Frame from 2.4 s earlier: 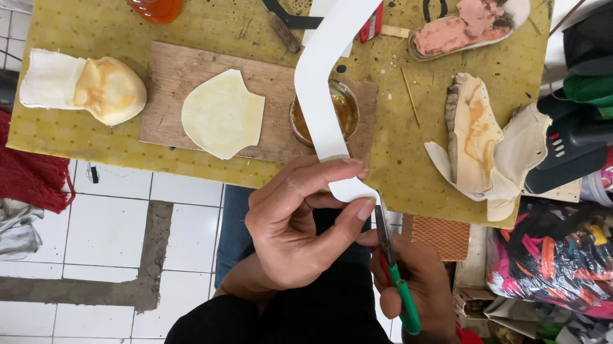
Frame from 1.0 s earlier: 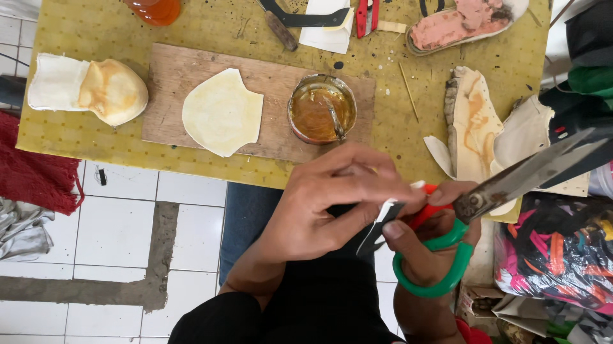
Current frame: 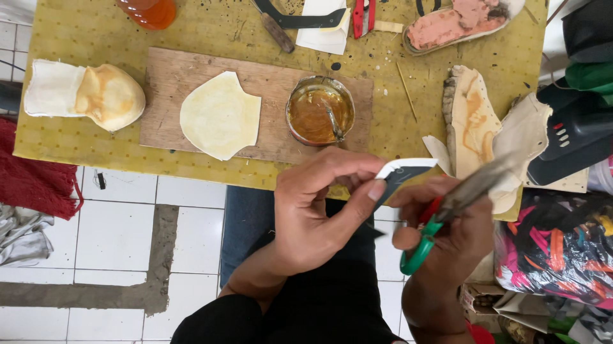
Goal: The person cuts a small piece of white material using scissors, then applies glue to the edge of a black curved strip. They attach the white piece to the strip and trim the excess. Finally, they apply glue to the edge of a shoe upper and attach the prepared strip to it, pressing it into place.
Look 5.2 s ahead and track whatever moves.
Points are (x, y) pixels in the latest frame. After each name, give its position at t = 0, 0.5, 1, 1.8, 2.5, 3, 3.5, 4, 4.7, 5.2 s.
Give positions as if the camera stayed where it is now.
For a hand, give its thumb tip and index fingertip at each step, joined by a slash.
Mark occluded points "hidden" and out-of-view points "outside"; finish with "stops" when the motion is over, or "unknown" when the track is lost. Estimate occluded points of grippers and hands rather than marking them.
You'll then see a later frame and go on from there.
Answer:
scissors with green and red handles: (446, 208) (418, 206) (419, 207) (427, 212) (422, 210) (509, 204) (485, 202) (471, 197) (440, 194) (388, 188)
black curved strip with white backing: (388, 186) (378, 192) (377, 194) (377, 205) (382, 196) (400, 212) (396, 211) (396, 217) (385, 198) (354, 199)
left hand: (383, 188)/(385, 170) (372, 197)/(372, 174) (369, 201)/(374, 184) (375, 203)/(376, 191) (375, 201)/(377, 190) (402, 208)/(406, 199) (398, 198)/(397, 204) (398, 198)/(394, 204) (392, 187)/(384, 195) (367, 178)/(362, 183)
right hand: (401, 245)/(437, 194) (380, 215)/(416, 227) (383, 216)/(418, 193) (388, 225)/(412, 211) (389, 222)/(432, 194) (443, 221)/(483, 193) (414, 201)/(455, 191) (411, 198)/(452, 185) (387, 203)/(430, 173) (360, 203)/(390, 184)

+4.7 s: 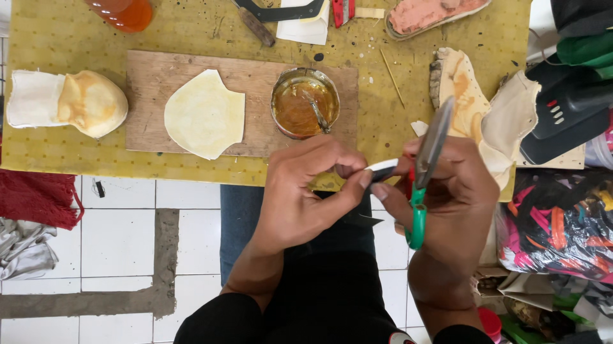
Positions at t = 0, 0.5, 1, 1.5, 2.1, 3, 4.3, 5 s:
scissors with green and red handles: (420, 178) (373, 176) (378, 121) outside outside outside (385, 108) (349, 40)
black curved strip with white backing: (369, 186) (341, 190) (352, 158) (379, 50) stops
black curved strip with cream backing: (264, 13) (264, 13) (264, 13) (264, 13) (264, 13) (264, 13) (305, 100) (254, 41)
left hand: (371, 174)/(363, 182) (348, 168)/(344, 172) (329, 151)/(331, 132) (247, 115)/(252, 99) (245, 116)/(248, 99) (254, 117)/(259, 101) (303, 125)/(247, 81) (235, 86)/(236, 71)
right hand: (369, 190)/(410, 158) (347, 193)/(374, 172) (355, 158)/(377, 125) outside (304, 30)/outside (314, 21)/outside (362, 137)/(388, 115) (314, 91)/(295, 84)

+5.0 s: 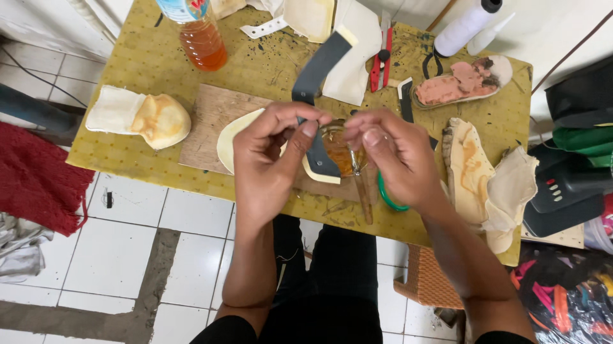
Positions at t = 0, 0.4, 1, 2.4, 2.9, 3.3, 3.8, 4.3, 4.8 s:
black curved strip with cream backing: (305, 94) (358, 95) (403, 92) (395, 110) (394, 128) (396, 127) (392, 147) stops
left hand: (317, 126)/(322, 116) (356, 124)/(369, 124) (367, 142)/(344, 93) (371, 141)/(378, 141) (375, 144)/(377, 147) (374, 146)/(378, 147) (372, 139)/(377, 144) (372, 142)/(373, 146) (371, 142)/(371, 150)
right hand: (369, 139)/(351, 131) (356, 145)/(349, 147) (384, 127)/(381, 143) (386, 146)/(391, 149) (385, 146)/(387, 149) (387, 147)/(391, 150) (383, 152)/(389, 153) (378, 155)/(385, 157) (382, 154)/(384, 157)

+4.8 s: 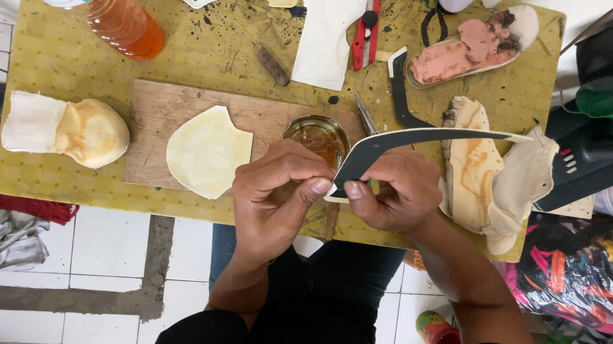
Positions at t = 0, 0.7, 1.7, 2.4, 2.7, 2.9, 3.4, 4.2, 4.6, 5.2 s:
black curved strip with cream backing: (377, 142) (373, 153) (462, 103) (496, 141) (495, 143) (495, 144) (474, 180) (268, 194) (277, 203) (281, 207)
left hand: (332, 183)/(334, 190) (327, 175)/(325, 185) (322, 173)/(341, 161) (356, 175)/(358, 165) (345, 173)/(355, 169) (348, 174)/(358, 175) (370, 192)/(354, 171) (310, 181)/(314, 175) (317, 187)/(298, 166) (320, 193)/(300, 174)
right hand: (353, 183)/(359, 182) (345, 188)/(353, 181) (367, 164)/(365, 167) (376, 160)/(380, 167) (378, 162)/(378, 170) (377, 161)/(380, 168) (365, 167)/(366, 170) (337, 180)/(325, 180) (344, 187)/(330, 181) (339, 189)/(330, 188)

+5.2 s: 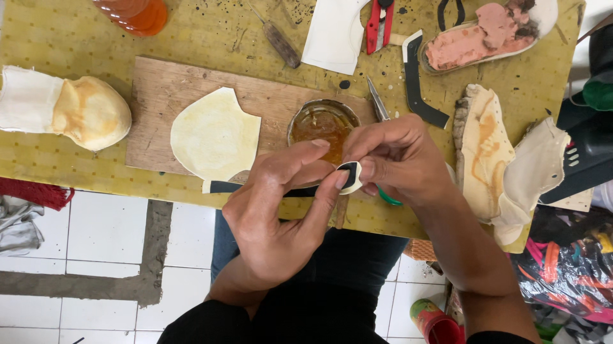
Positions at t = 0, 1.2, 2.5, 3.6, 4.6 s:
black curved strip with cream backing: (299, 191) (329, 189) (345, 179) (319, 197) (348, 199)
left hand: (342, 177)/(323, 156) (353, 187)/(332, 172) (337, 179)/(283, 146) (338, 175)/(279, 156) (338, 188)/(272, 144)

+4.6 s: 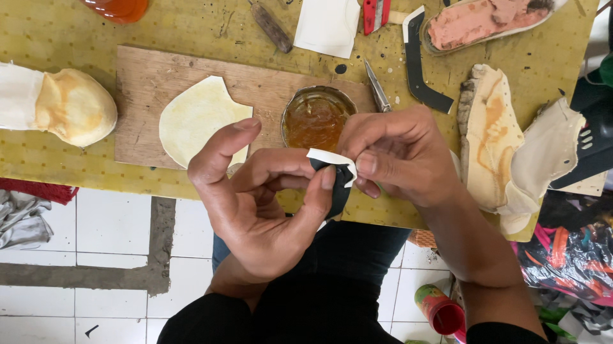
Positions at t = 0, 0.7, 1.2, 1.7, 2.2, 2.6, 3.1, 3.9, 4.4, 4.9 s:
black curved strip with cream backing: (339, 194) (340, 191) (341, 192) (346, 184) (384, 185) (376, 154) (474, 119) (497, 122) (503, 121) (514, 131)
left hand: (329, 182)/(252, 137) (335, 178)/(256, 144) (329, 175)/(241, 143) (324, 160)/(259, 142) (346, 165)/(333, 156) (279, 162)/(280, 159) (367, 165)/(350, 179) (349, 147)/(357, 156) (353, 150)/(361, 156) (356, 158)/(364, 158)
right hand: (361, 168)/(346, 168) (358, 160)/(354, 159) (360, 163)/(345, 168) (353, 164)/(346, 158) (352, 160)/(361, 131) (362, 225)/(368, 146) (380, 151)/(379, 153) (377, 149)/(369, 153) (388, 147)/(397, 169) (386, 156)/(391, 160)

